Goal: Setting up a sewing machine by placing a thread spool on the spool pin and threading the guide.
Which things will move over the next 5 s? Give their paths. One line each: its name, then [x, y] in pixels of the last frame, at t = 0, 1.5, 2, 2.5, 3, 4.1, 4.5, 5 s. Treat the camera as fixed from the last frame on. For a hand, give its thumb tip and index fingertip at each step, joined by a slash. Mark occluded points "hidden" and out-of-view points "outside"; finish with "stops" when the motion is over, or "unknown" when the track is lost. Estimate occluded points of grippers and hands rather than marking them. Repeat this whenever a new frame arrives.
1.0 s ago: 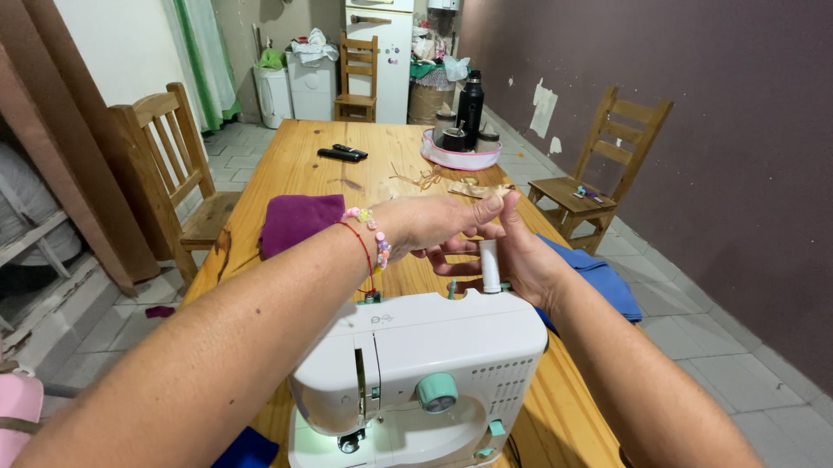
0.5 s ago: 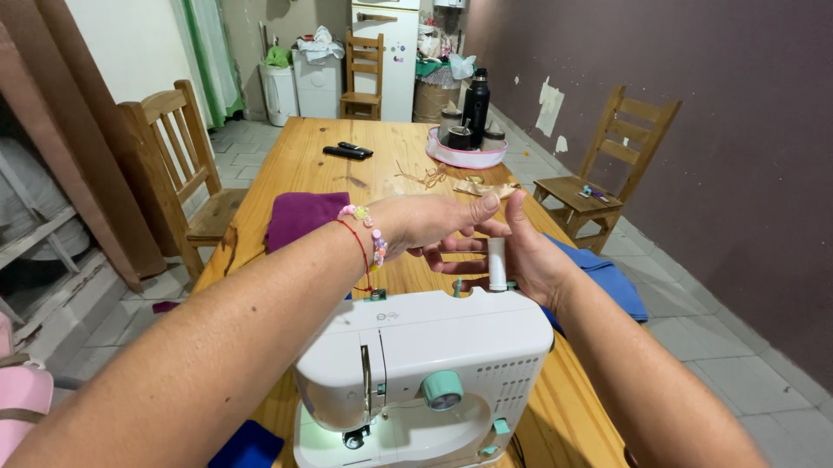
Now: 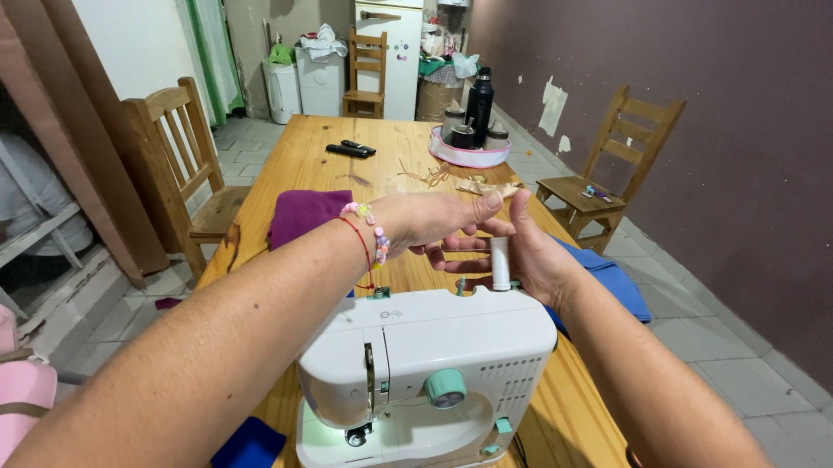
left hand: [514, 187]/[482, 239] [521, 185]/[488, 243] [519, 189]/[503, 239] [531, 183]/[521, 235] [529, 174]/[506, 227] [502, 173]/[483, 238] [500, 179]/[478, 238] [492, 189]/[473, 246]

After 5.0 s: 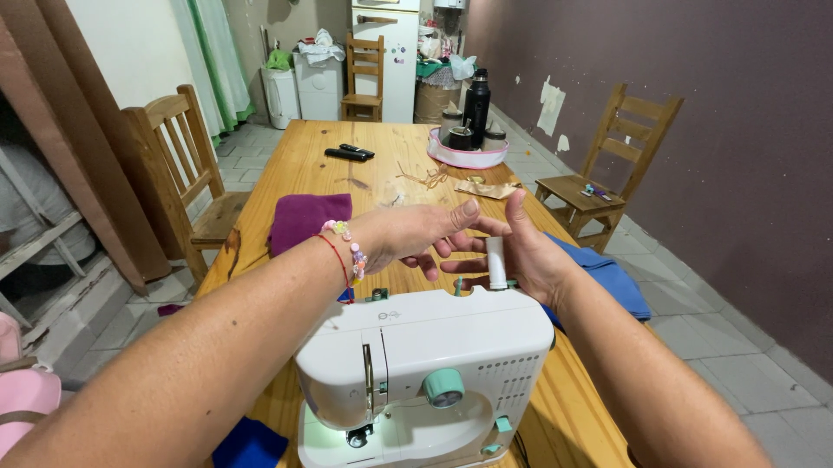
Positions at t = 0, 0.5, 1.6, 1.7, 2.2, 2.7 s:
left hand: [487, 189]/[470, 246] [479, 196]/[463, 250] [468, 214]/[449, 264] [469, 214]/[448, 264] [465, 208]/[446, 263] [464, 209]/[445, 265]

